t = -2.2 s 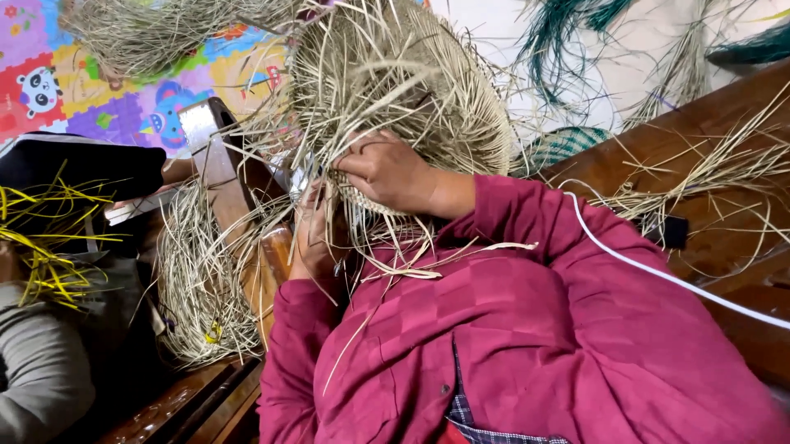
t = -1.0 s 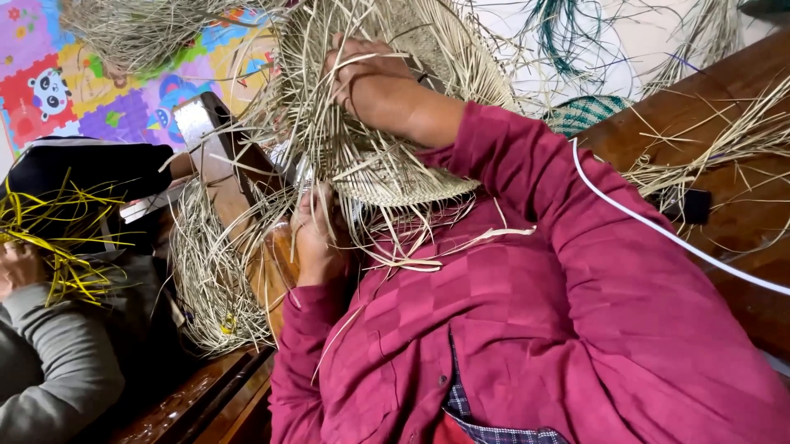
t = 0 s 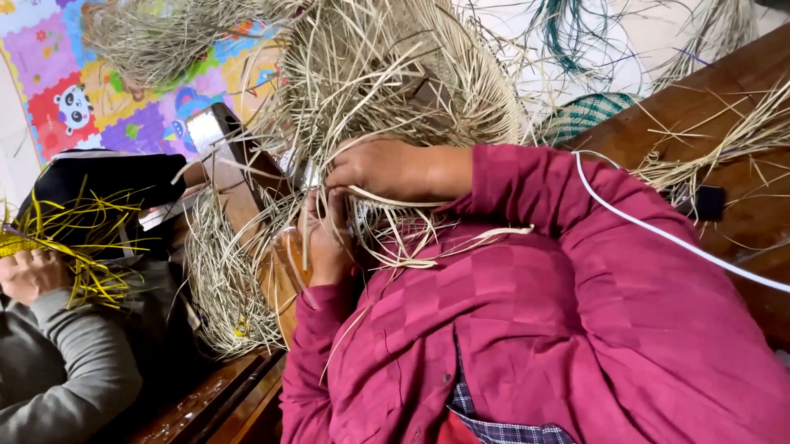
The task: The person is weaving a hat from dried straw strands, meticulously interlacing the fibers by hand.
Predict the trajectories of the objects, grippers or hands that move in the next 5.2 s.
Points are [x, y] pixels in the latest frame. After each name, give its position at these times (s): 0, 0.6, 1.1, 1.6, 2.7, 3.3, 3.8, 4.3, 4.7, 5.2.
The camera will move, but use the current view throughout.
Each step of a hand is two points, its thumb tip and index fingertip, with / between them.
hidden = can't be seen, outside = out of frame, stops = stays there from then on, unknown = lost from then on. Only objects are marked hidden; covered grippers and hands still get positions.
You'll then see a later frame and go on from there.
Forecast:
partly woven straw hat: [400, 89] [397, 92] [399, 85] [394, 98] [394, 94] [394, 101] [393, 104] [388, 102] [383, 102] [376, 99]
left hand: [338, 187]/[339, 192] [334, 184]/[337, 193] [336, 184]/[334, 187] [331, 183]/[348, 188] [313, 211]/[313, 193] [334, 183]/[340, 186] [333, 186]/[328, 190] [304, 160]/[329, 167] [328, 187]/[330, 188] [336, 190]/[339, 189]
right hand: [332, 196]/[336, 186] [347, 191]/[349, 190] [288, 182]/[271, 175] [327, 182]/[332, 179] [332, 183]/[321, 178] [326, 182]/[321, 169] [345, 244]/[343, 234] [338, 247]/[340, 238] [341, 246]/[339, 238] [335, 173]/[314, 175]

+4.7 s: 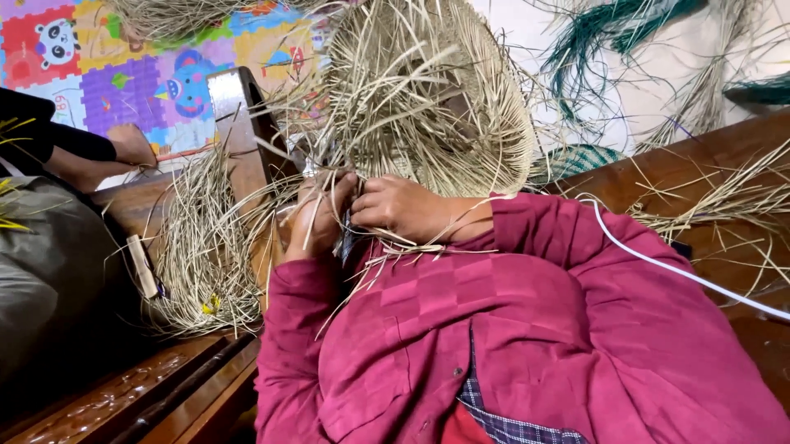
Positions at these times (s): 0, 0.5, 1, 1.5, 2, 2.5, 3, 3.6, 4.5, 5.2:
left hand: [353, 171]/[352, 174] [358, 176]/[358, 177] [354, 171]/[355, 169] [349, 171]/[358, 171] [361, 171]/[367, 179] [359, 172]/[360, 180] [358, 178]/[363, 180] [356, 163]/[363, 185] [359, 169]/[363, 165] [381, 169]/[382, 154]
right hand: [358, 231]/[355, 223] [371, 158]/[347, 155] [374, 169]/[357, 150] [434, 177]/[434, 182] [336, 167]/[341, 171] [333, 160]/[319, 147] [373, 190]/[378, 186] [361, 163]/[361, 165] [381, 149]/[375, 141] [390, 161]/[398, 157]

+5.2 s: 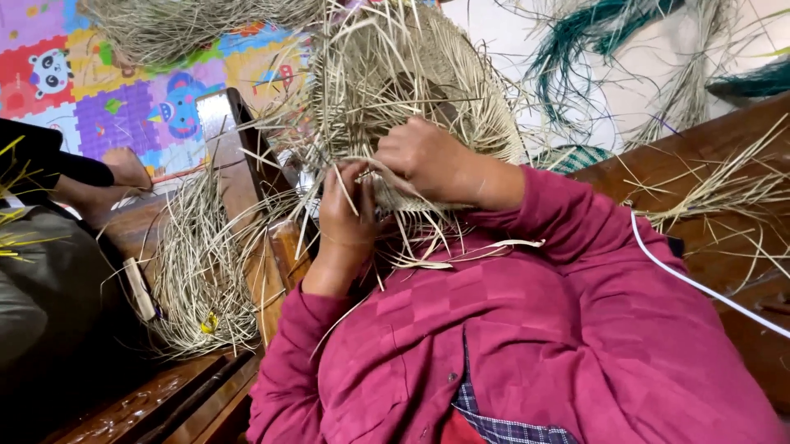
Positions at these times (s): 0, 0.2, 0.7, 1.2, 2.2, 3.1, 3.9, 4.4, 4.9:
partly woven straw hat: [413, 105] [417, 107] [413, 106] [410, 106] [421, 104] [428, 108] [438, 106] [428, 103] [417, 109]
left hand: [367, 180]/[366, 165] [368, 177]/[371, 173] [369, 181]/[371, 176] [371, 187]/[374, 181] [371, 198]/[381, 193] [380, 199]/[380, 190] [374, 197]/[370, 202] [366, 197]/[363, 201] [311, 213]/[315, 206]
right hand: [375, 171]/[383, 167] [387, 168]/[386, 165] [394, 158]/[396, 160] [382, 178]/[379, 171] [384, 186]/[379, 186] [400, 194]/[398, 191] [377, 198]/[377, 198] [369, 145]/[357, 145] unknown

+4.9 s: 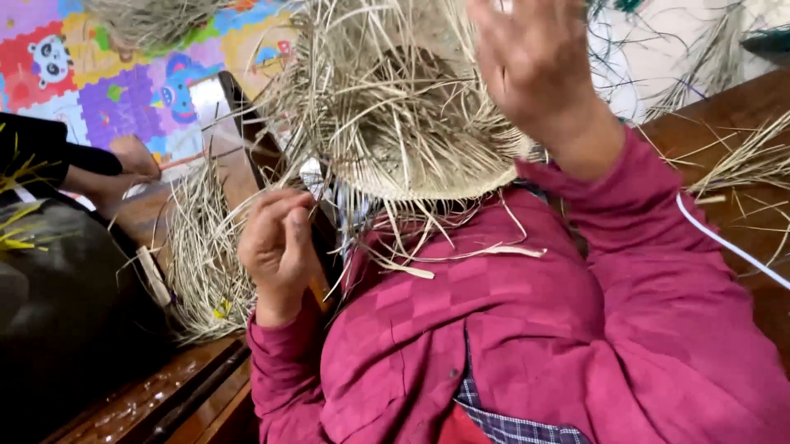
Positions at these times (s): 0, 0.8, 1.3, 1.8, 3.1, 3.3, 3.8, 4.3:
partly woven straw hat: [413, 89] [406, 89] [394, 84] [374, 92] stops
left hand: [303, 207]/[308, 199] [324, 165]/[331, 165] [332, 161]/[339, 152] [316, 163]/[343, 174] [336, 157]/[346, 161] [336, 158]/[347, 161] [339, 157]/[352, 156] [336, 160]/[354, 155]

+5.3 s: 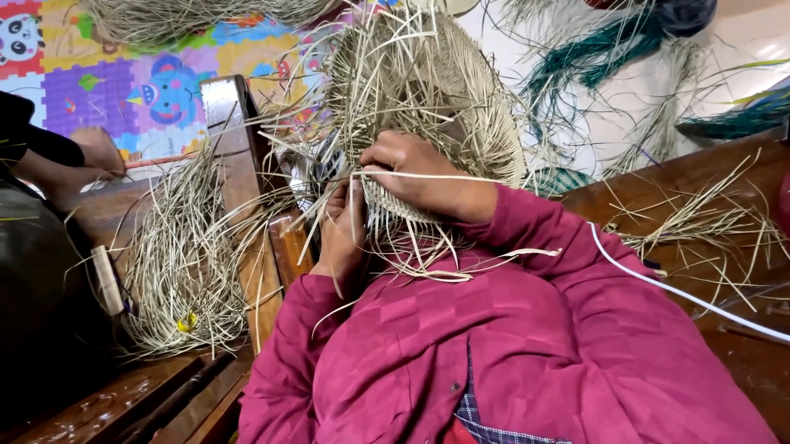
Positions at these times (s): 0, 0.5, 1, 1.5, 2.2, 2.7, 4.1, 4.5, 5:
partly woven straw hat: [422, 111] [424, 111] [427, 110] [428, 111] [431, 113] [424, 114] [437, 113] [442, 113] [433, 113]
left hand: [356, 178]/[368, 179] [344, 180]/[359, 186] [354, 179]/[364, 178] [344, 189]/[350, 189] [353, 185]/[350, 181] [341, 185]/[344, 181] [360, 187]/[368, 188] [362, 184]/[365, 195] [362, 177]/[359, 175]
right hand: [366, 168]/[363, 163] [366, 165]/[359, 164] [359, 174]/[359, 172] [352, 190]/[354, 186] [358, 172]/[364, 163] [357, 119]/[364, 123] [347, 186]/[338, 181] [379, 193]/[372, 194] [342, 168]/[345, 167]

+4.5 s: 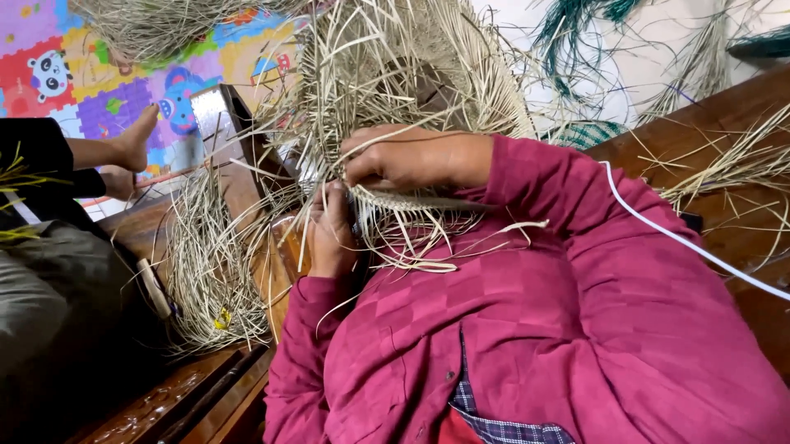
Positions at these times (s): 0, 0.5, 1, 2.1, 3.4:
left hand: [344, 179]/[351, 188] [343, 171]/[342, 168] [339, 198]/[340, 177] [338, 176]/[347, 174] [330, 181]/[331, 187]
right hand: [360, 186]/[353, 188] [316, 167]/[320, 166] [360, 181]/[364, 186] [336, 173]/[328, 164] [337, 220]/[341, 215]

